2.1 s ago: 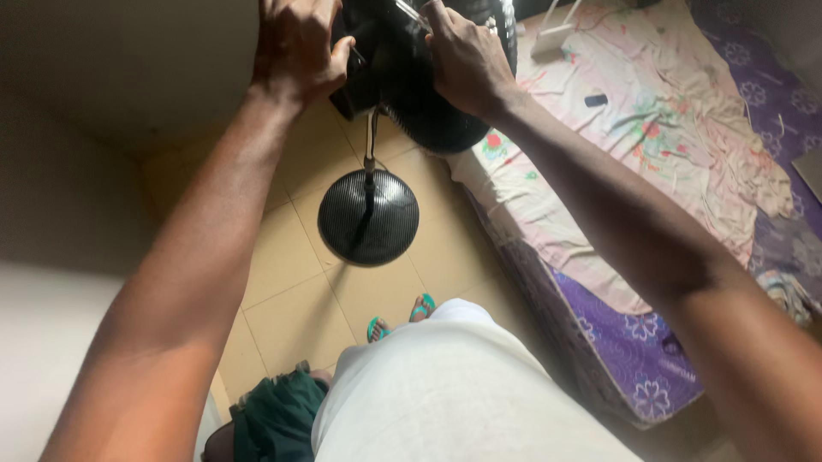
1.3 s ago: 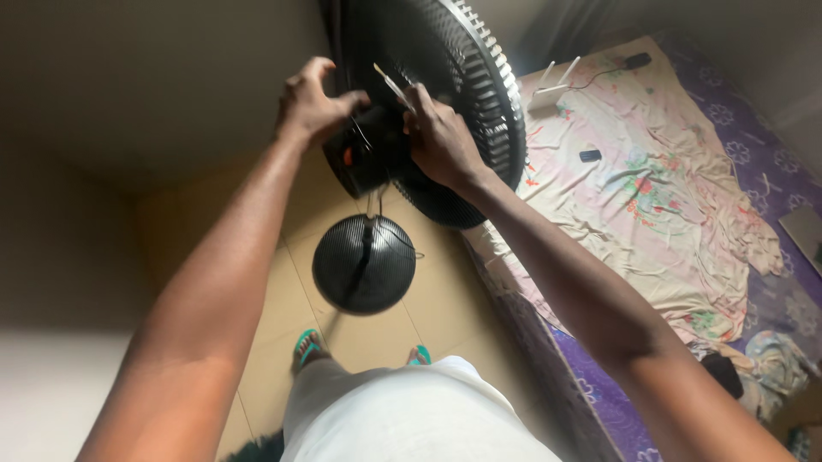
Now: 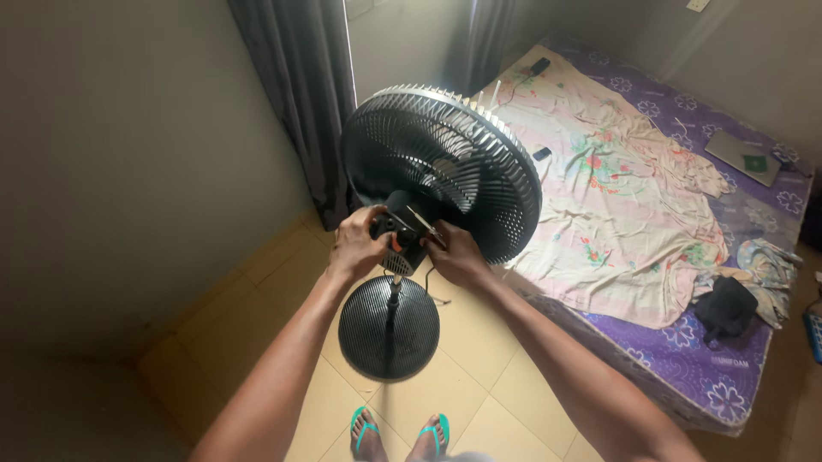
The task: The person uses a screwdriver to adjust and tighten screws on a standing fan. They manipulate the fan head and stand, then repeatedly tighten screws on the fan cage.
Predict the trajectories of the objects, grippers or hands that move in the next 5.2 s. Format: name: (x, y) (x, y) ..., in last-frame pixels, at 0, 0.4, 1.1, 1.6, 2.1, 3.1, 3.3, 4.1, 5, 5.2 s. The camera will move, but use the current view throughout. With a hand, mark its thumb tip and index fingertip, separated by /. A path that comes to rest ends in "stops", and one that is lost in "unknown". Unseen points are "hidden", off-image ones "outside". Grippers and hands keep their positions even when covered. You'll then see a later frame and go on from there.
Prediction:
clear-handled screwdriver: (428, 227) (410, 220) (527, 231) (550, 256) (491, 261) (498, 268) (507, 275) (468, 229) (453, 222) (457, 214)
black power cord: (428, 280) (430, 292) (440, 264) (471, 315) (451, 301) stops
left hand: (391, 233)/(383, 207) (339, 200)/(347, 186) (350, 285)/(351, 284) (399, 323)/(393, 318) (344, 325)/(336, 324) (391, 256)/(369, 228) (404, 239)/(384, 209) (403, 236)/(387, 204) (401, 252)/(395, 230) (400, 223)/(383, 219)
right hand: (425, 240)/(429, 240) (418, 233)/(417, 238) (533, 242)/(524, 244) (538, 262)/(541, 264) (490, 273)/(489, 266) (498, 280)/(490, 275) (506, 286)/(499, 285) (452, 222)/(452, 247) (410, 244)/(415, 235) (416, 240)/(433, 215)

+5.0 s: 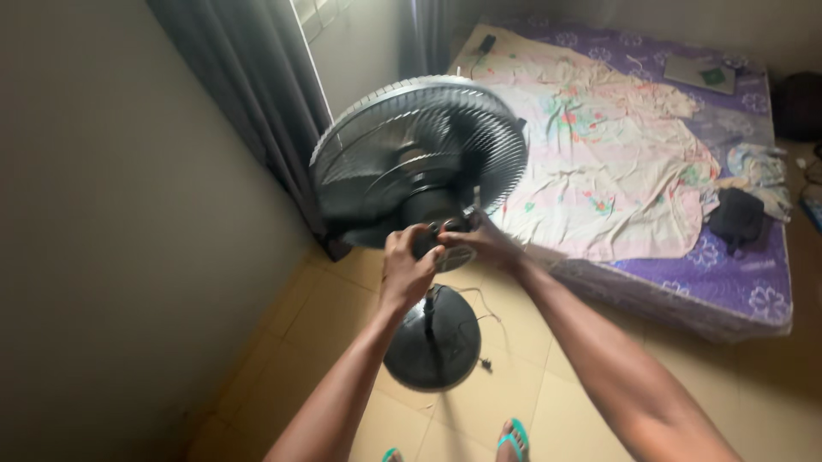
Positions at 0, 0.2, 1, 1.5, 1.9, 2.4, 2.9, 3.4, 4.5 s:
black standing fan: (428, 203) (423, 201) (389, 207) (390, 198) (385, 186) (379, 183) (349, 213) (347, 203) (362, 231)
clear-handled screwdriver: (477, 205) (477, 196) (430, 156) (409, 141) (412, 135) (428, 143) (424, 190) (413, 212) (408, 275)
left hand: (438, 250)/(423, 231) (428, 222)/(405, 223) (430, 198)/(425, 211) (428, 176)/(429, 194) (428, 162)/(436, 190) (442, 198)/(421, 199) (401, 231)/(397, 230) (389, 221)/(385, 222) (387, 235)/(385, 235)
right hand: (442, 239)/(441, 230) (447, 234)/(452, 205) (452, 193)/(427, 179) (441, 166)/(414, 169) (434, 153)/(402, 148) (432, 143)/(431, 159) (428, 196)/(425, 200) (413, 214)/(407, 218) (411, 279)/(409, 280)

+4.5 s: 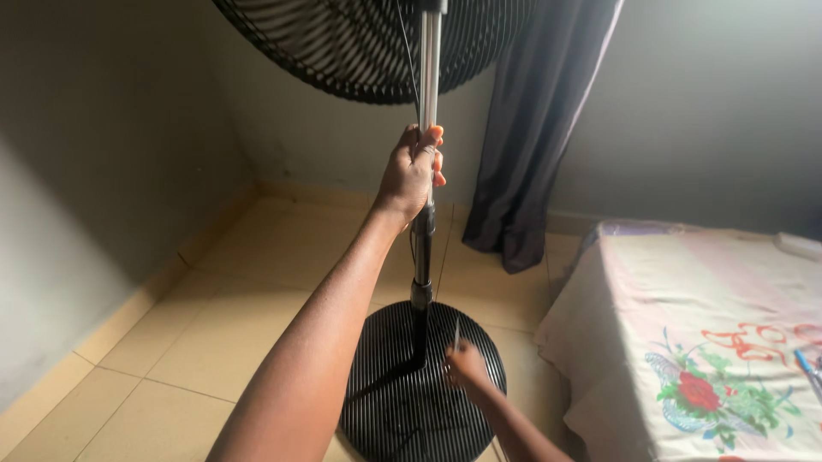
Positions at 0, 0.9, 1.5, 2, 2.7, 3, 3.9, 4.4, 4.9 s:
black standing fan: (424, 90) outside outside outside (444, 47) (439, 82) (437, 115) (443, 69) (441, 107)
clear-handled screwdriver: (456, 341) (465, 189) hidden hidden hidden hidden hidden (463, 140) hidden
left hand: (435, 128)/(441, 141) (447, 167)/(450, 168) (455, 200)/(441, 206) (462, 201)/(447, 207) (451, 281)/(425, 282) (443, 281)/(431, 282) (437, 267)/(430, 278) (432, 263)/(430, 271) (443, 264)/(425, 267)
right hand: (449, 349)/(447, 348) (436, 222)/(444, 194) (397, 45)/(425, 84) (415, 42)/(431, 93) (411, 72)/(391, 69) (410, 65)/(413, 76) (400, 72)/(435, 86) (409, 153)/(441, 151) (421, 171)/(422, 174)

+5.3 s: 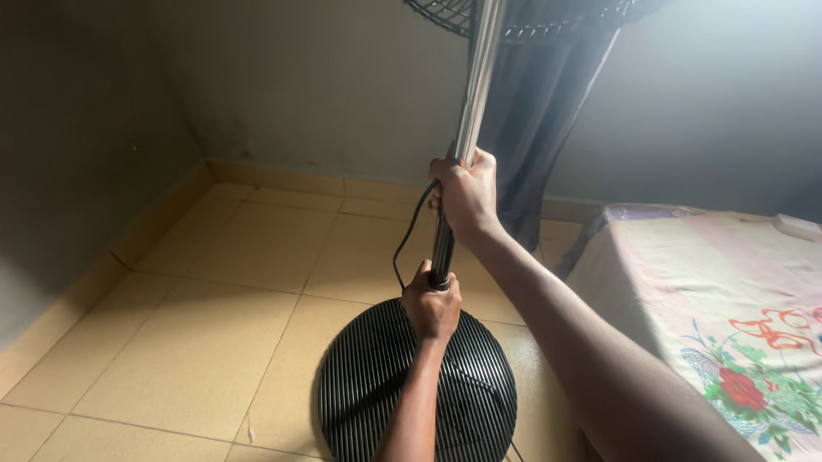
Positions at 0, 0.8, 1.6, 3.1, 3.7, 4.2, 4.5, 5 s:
black standing fan: (469, 122) (462, 117) (451, 131) hidden hidden hidden hidden hidden
clear-handled screwdriver: hidden (473, 136) hidden (546, 146) outside outside (766, 24) (720, 118)
left hand: (446, 273)/(441, 285) (453, 266)/(439, 274) (456, 286)/(445, 291) outside unknown
right hand: (437, 168)/(442, 172) (423, 163)/(439, 168) (418, 193)/(437, 178) (544, 209)/(519, 210) outside/(748, 4) outside/(770, 11) (798, 60)/(701, 84) (742, 151)/(674, 168)

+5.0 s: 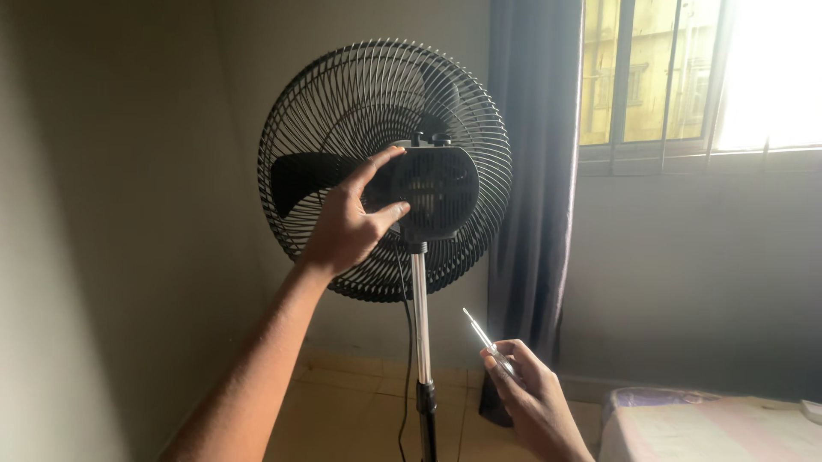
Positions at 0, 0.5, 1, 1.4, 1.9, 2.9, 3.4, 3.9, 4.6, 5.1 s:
black standing fan: (406, 195) (408, 188) (431, 184) (400, 190) (384, 191) (376, 200) (368, 195) (371, 196) (375, 197) (380, 195)
clear-handled screwdriver: (489, 344) (522, 276) (525, 154) (526, 158) (504, 176) (417, 278) (457, 246) (451, 265) (435, 275) (417, 295)
left hand: (405, 208)/(400, 151) (426, 230)/(441, 132) (424, 201)/(443, 128) (435, 288)/(423, 293) (429, 300)/(432, 299) (422, 275)/(431, 276) (417, 293)/(426, 313) (383, 303)/(279, 293) (342, 289)/(258, 271) (415, 306)/(422, 302)
right hand: (488, 358)/(485, 360) (476, 307)/(488, 292) (436, 194)/(513, 174) (463, 195)/(505, 171) (476, 193)/(481, 190) (435, 319)/(434, 292) (465, 270)/(470, 258) (462, 277)/(465, 280) (440, 291)/(443, 295) (413, 318)/(415, 315)

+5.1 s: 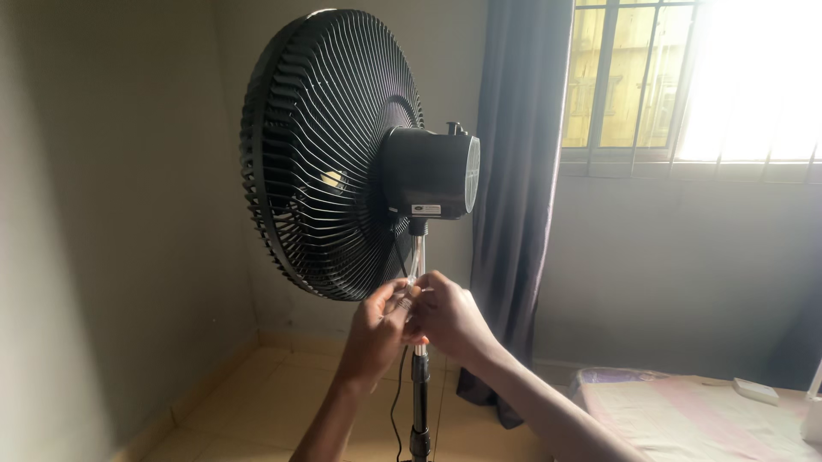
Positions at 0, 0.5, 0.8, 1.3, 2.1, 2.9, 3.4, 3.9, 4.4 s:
black standing fan: (383, 182) (383, 182) (375, 182) (377, 183) (379, 181) (378, 183) (378, 183) (362, 182) (374, 184)
clear-handled screwdriver: (414, 278) (389, 247) (389, 242) (389, 239) (391, 239) (393, 241) (392, 287) (141, 324) (149, 359)
left hand: (412, 287)/(418, 286) (394, 259)/(384, 265) (392, 248)/(390, 257) (390, 242)/(390, 254) (392, 244)/(393, 255) (388, 243)/(394, 259) (383, 289)/(388, 302) (138, 332)/(152, 339) (139, 372)/(151, 379)
right hand: (408, 299)/(410, 298) (429, 245)/(437, 234) (413, 230)/(418, 219) (410, 244)/(415, 237) (410, 243)/(415, 235) (410, 246)/(413, 234) (416, 250)/(418, 250) (399, 244)/(388, 269) (391, 246)/(387, 254)

